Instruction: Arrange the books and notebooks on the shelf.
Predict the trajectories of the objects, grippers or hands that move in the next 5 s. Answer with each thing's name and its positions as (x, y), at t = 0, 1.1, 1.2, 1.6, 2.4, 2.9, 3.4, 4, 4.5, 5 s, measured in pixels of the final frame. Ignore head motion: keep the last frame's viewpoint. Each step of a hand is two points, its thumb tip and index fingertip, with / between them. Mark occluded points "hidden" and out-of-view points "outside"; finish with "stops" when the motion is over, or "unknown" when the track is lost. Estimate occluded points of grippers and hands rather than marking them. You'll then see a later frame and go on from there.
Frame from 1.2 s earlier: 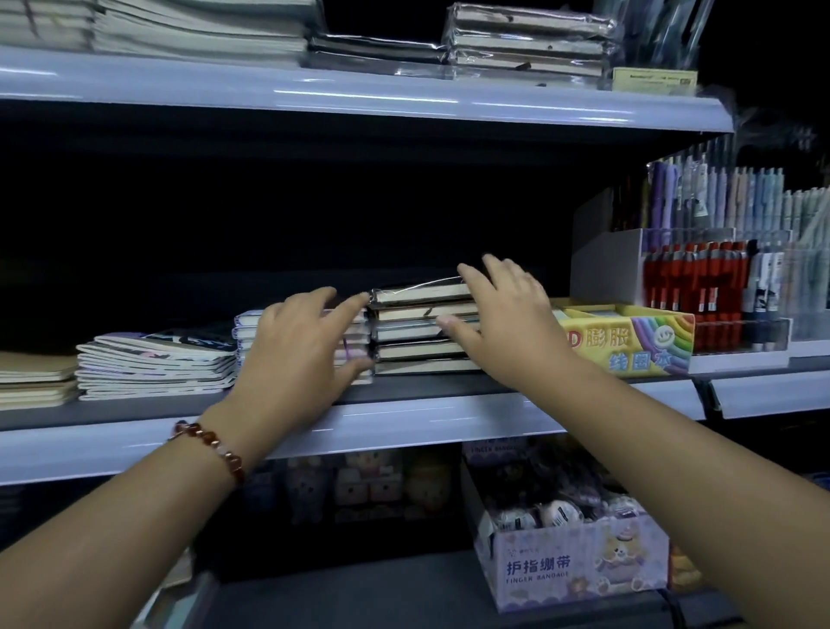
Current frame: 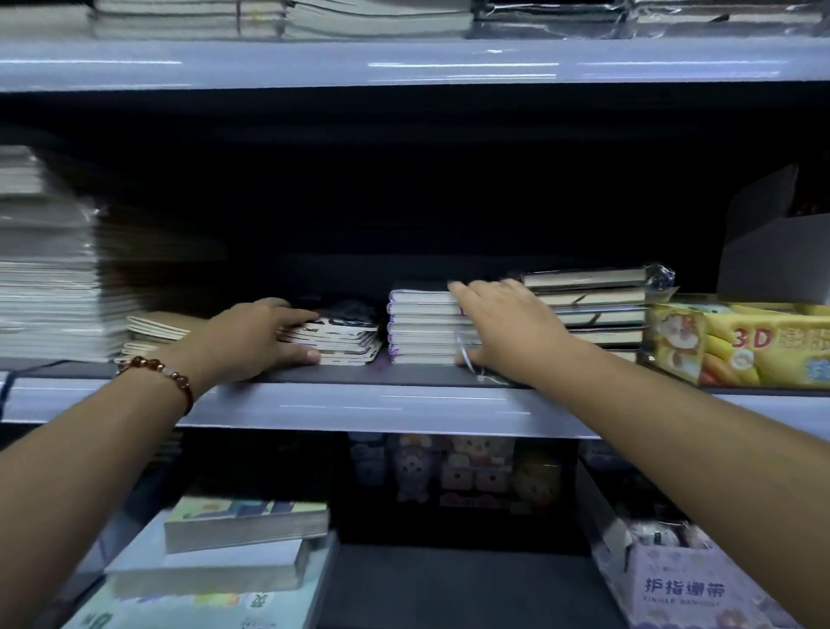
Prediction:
stack of thin notebooks with purple patterned cover: (324, 337) (302, 337) (304, 336) (301, 337) (305, 339) (308, 338) (318, 337) (309, 334) (337, 331) (337, 331)
stack of thin brown kraft notebooks: (158, 335) (158, 335) (158, 335) (158, 335) (158, 335) (158, 335) (158, 335) (158, 335) (184, 339) (187, 340)
left hand: (322, 358)/(317, 311) (285, 317)/(269, 297) (294, 330)/(270, 296) (288, 353)/(266, 306) (284, 329)/(267, 301) (279, 327)/(267, 299) (281, 359)/(270, 298) (191, 321)/(188, 285) (165, 353)/(151, 302) (160, 355)/(167, 301)
right hand: (453, 352)/(450, 277) (341, 321)/(346, 326) (345, 318)/(348, 324) (349, 344)/(345, 347) (328, 332)/(343, 341) (337, 341)/(355, 323) (354, 359)/(353, 320) (323, 337)/(329, 326) (221, 347)/(225, 348) (217, 330)/(214, 331)

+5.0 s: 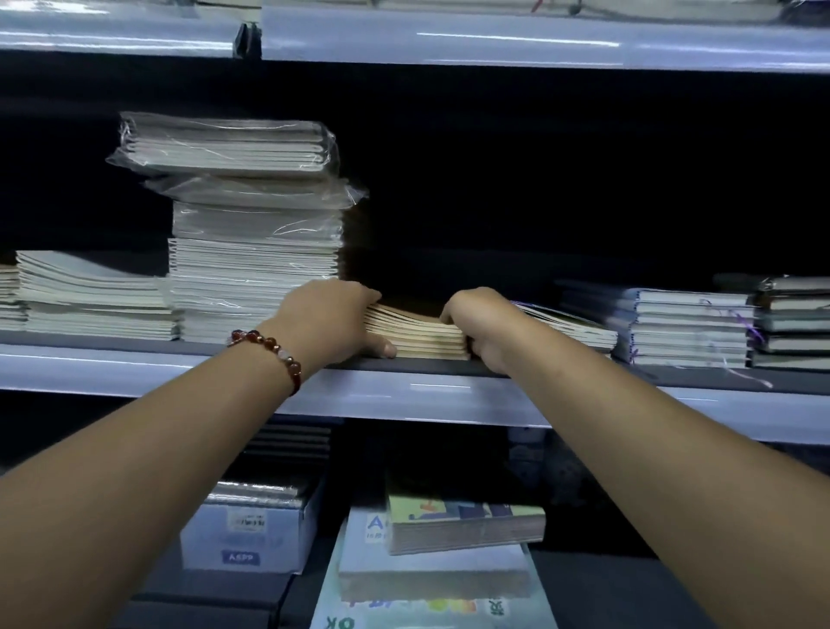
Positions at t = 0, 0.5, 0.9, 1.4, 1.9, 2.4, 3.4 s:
stack of thin brown kraft notebooks: (415, 332) (410, 330) (416, 327) (431, 327) (425, 325) (418, 325) (415, 287)
left hand: (398, 347)/(380, 291) (405, 339)/(364, 312) (389, 332)/(368, 305) (408, 329)/(416, 316) (417, 334)/(421, 340) (416, 337)/(399, 362) (390, 306)/(389, 284)
right hand: (445, 323)/(441, 324) (447, 341)/(440, 334) (457, 335)/(444, 336) (449, 284)/(454, 301) (464, 276)/(470, 299) (446, 285)/(458, 301) (465, 294)/(465, 287)

